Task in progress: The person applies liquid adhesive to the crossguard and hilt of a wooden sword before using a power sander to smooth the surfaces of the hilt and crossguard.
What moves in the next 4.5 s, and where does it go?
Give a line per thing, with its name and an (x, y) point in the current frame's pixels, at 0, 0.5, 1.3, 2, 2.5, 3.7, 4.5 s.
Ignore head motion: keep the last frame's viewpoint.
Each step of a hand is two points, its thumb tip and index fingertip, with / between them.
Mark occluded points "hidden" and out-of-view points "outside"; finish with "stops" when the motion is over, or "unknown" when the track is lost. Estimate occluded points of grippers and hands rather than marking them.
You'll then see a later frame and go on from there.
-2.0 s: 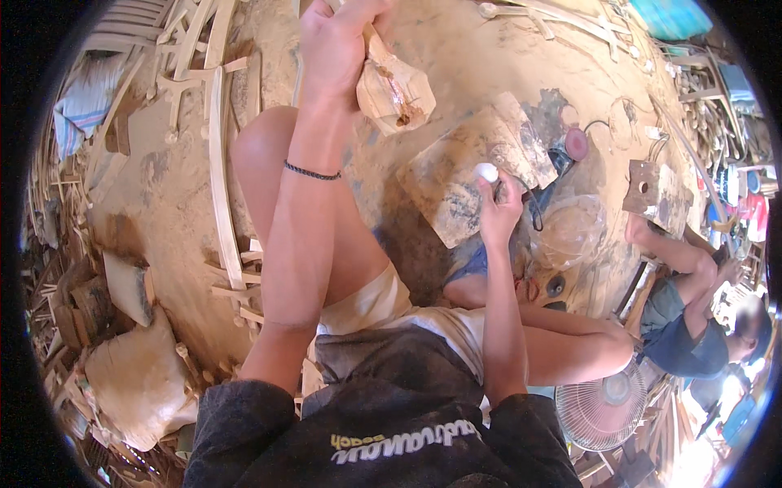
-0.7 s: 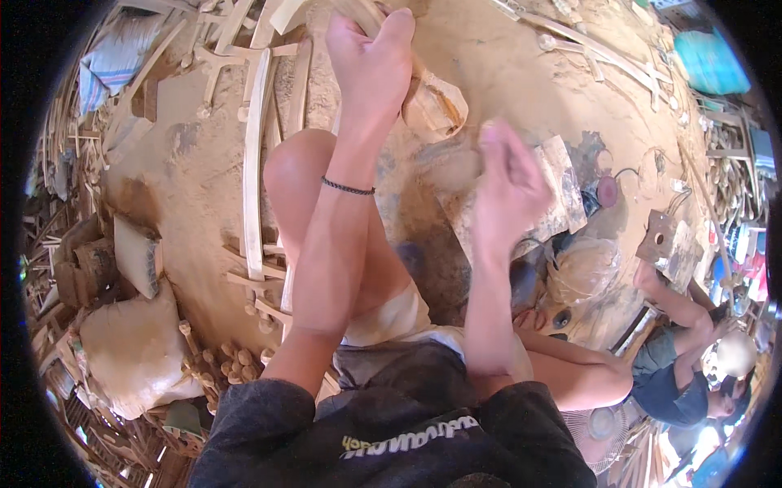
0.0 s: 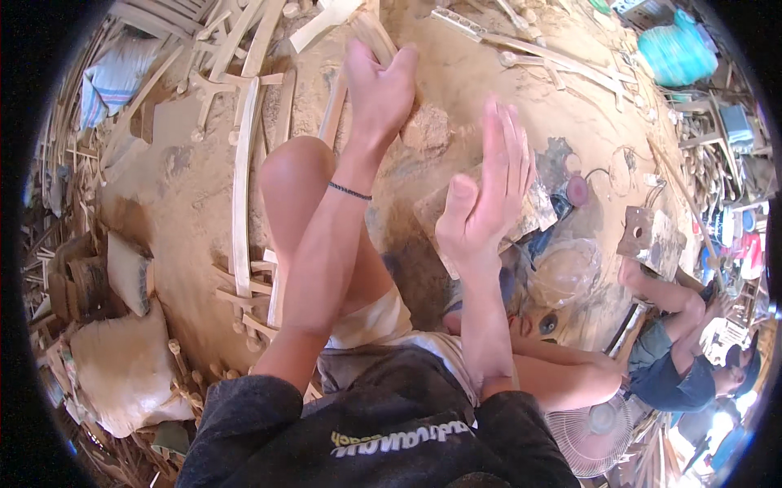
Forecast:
wooden sword with faceted pommel: (360, 17) (386, 9) (379, 6) (351, 18) (351, 42) (364, 61) (403, 77)
left hand: (409, 52)/(399, 52) (432, 56)/(424, 49) (432, 52)/(419, 48) (369, 37)/(363, 50) (406, 80)/(403, 84) (424, 90)/(414, 98) (403, 80)/(416, 88)
right hand: (434, 167)/(463, 104) (439, 194)/(495, 131) (442, 204)/(483, 152) (390, 232)/(393, 225) (414, 248)/(414, 241) (503, 265)/(512, 256) (455, 273)/(456, 266)

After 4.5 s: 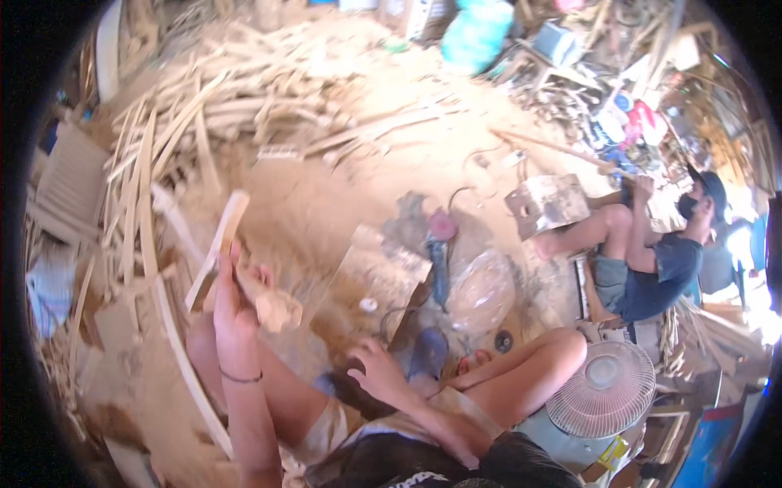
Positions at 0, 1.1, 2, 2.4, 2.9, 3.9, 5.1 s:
wooden sword with faceted pommel: (220, 248) (203, 203) (234, 229) (237, 226) (241, 219) (178, 238) (201, 270)
small white glue bottle: (368, 305) (359, 305) (491, 343) hidden hidden hidden hidden
blue and silver power sander: (439, 259) (439, 259) (439, 259) (439, 259) (432, 245) (457, 317) (354, 352)
left hand: (221, 251)/(232, 250) (248, 247)/(242, 254) (276, 256)/(270, 263) (269, 249)/(270, 251) (265, 239)/(257, 233) (229, 253)/(222, 267) (256, 259)/(259, 272)
right hand: (355, 362)/(353, 357) (357, 310)/(363, 300) (466, 329)/(472, 336) (474, 295)/(483, 298) (426, 268)/(436, 270) (485, 293)/(463, 287) (346, 343)/(368, 291)

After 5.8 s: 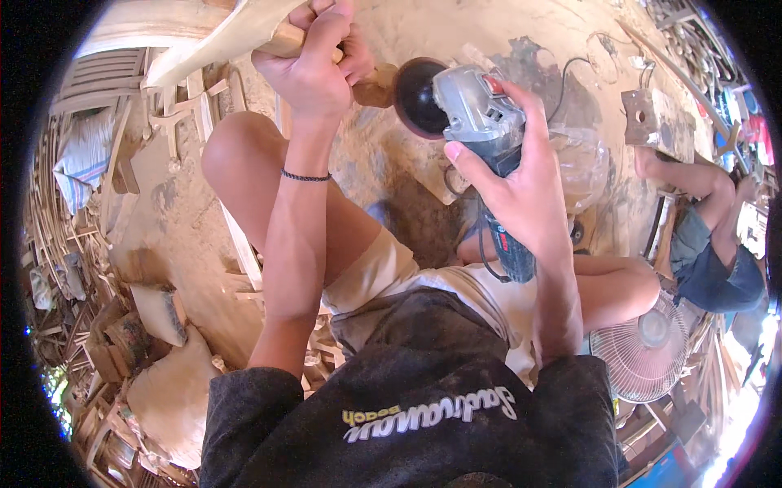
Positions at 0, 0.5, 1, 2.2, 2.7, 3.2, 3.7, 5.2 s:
wooden sword with faceted pommel: (232, 29) (223, 31) (213, 28) (199, 37) (213, 28) (228, 22) (242, 13) (244, 29)
blue and silver power sander: (495, 152) (478, 149) (506, 157) (523, 167) (515, 169) (508, 168) (526, 180) (521, 195)
left hand: (334, 10)/(322, 36) (310, 5)/(309, 23) (302, 0)/(296, 21) (274, 14)/(277, 35) (288, 8)/(270, 38) (297, 12)/(279, 37) (302, 8)/(284, 34) (300, 16)/(281, 36)
right hand: (458, 147)/(503, 86) (436, 155)/(490, 84) (461, 161)/(525, 98) (477, 163)/(533, 104) (469, 176)/(522, 102) (469, 177)/(521, 101) (476, 185)/(523, 102) (466, 198)/(537, 128)

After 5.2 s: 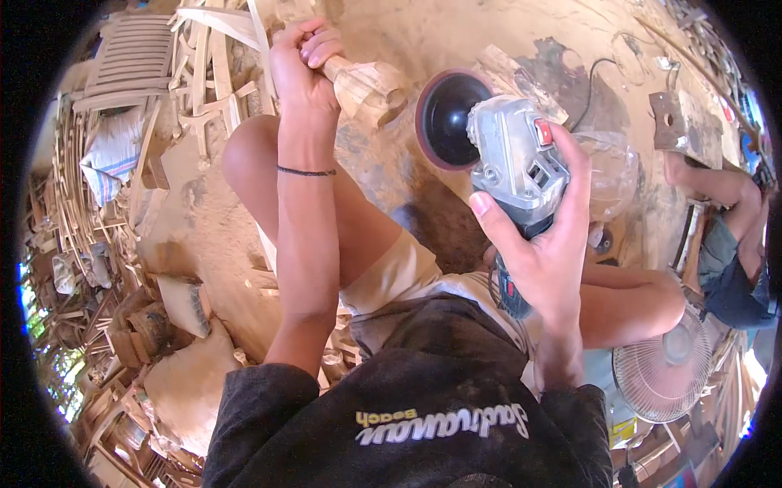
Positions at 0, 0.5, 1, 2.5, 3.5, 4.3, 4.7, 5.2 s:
wooden sword with faceted pommel: (259, 34) (263, 27) (271, 27) (450, 67) (593, 143) (663, 172) (664, 174) (666, 178)
blue and silver power sander: (523, 189) (512, 204) (521, 204) (654, 183) (685, 192) (632, 175) (636, 174) (641, 180)
left hand: (314, 20)/(297, 40) (320, 18)/(303, 39) (330, 20)/(309, 40) (482, 98)/(475, 118) (562, 262)/(495, 215) (650, 252)/(607, 211) (650, 248)/(614, 209) (654, 250)/(611, 203)
right hand: (480, 199)/(553, 124) (469, 217)/(533, 136) (477, 210)/(546, 132) (659, 143)/(682, 126) (676, 168)/(720, 160) (599, 174)/(670, 132) (600, 175)/(673, 131) (604, 178)/(680, 139)

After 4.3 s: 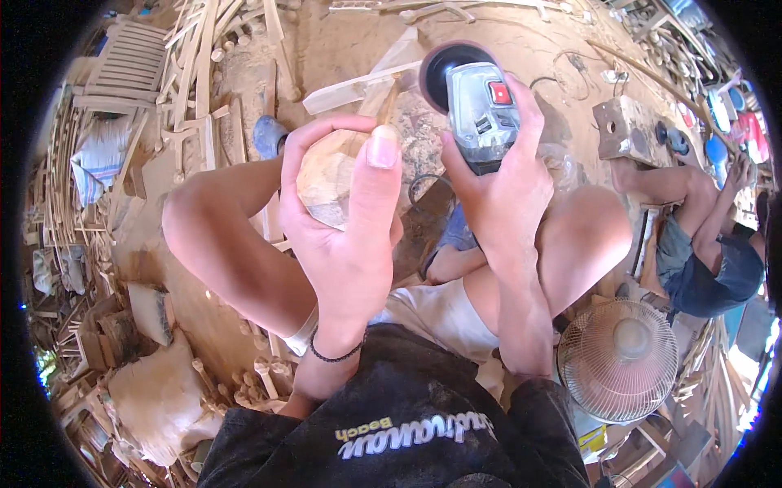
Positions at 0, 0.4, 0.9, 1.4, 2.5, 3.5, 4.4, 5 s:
wooden sword with faceted pommel: (389, 81) (397, 83) (404, 85) (393, 74) (391, 64) (384, 97) (395, 90) (358, 113)
blue and silver power sander: (484, 134) (480, 129) (488, 133) (512, 143) (480, 157) (468, 141) (485, 148) (520, 155)
left hand: (387, 135)/(363, 126) (395, 136)/(372, 124) (388, 131)/(371, 122) (399, 170)/(330, 115) (407, 175)/(368, 109) (349, 232)/(389, 184) (346, 230)/(381, 176) (359, 239)/(331, 185)
right hand: (452, 141)/(516, 85) (443, 137)/(514, 82) (451, 140)/(522, 87) (470, 146)/(549, 92) (450, 169)/(510, 104) (441, 153)/(493, 89) (449, 153)/(511, 93) (489, 145)/(569, 115)

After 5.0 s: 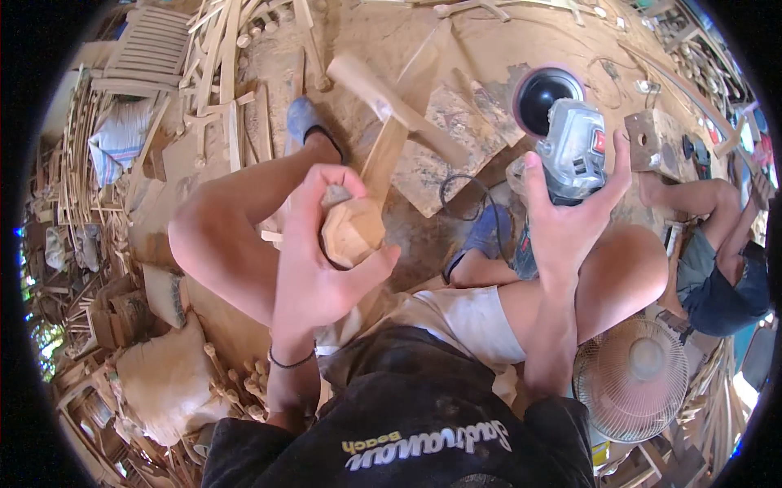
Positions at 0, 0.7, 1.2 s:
wooden sword with faceted pommel: (401, 112) (420, 178) (429, 173)
blue and silver power sander: (566, 171) (507, 185) (565, 161)
left hand: (395, 248)/(368, 188) (423, 252)/(408, 243) (448, 249)/(430, 234)
right hand: (535, 156)/(618, 134) (486, 177)/(530, 138) (542, 171)/(579, 127)

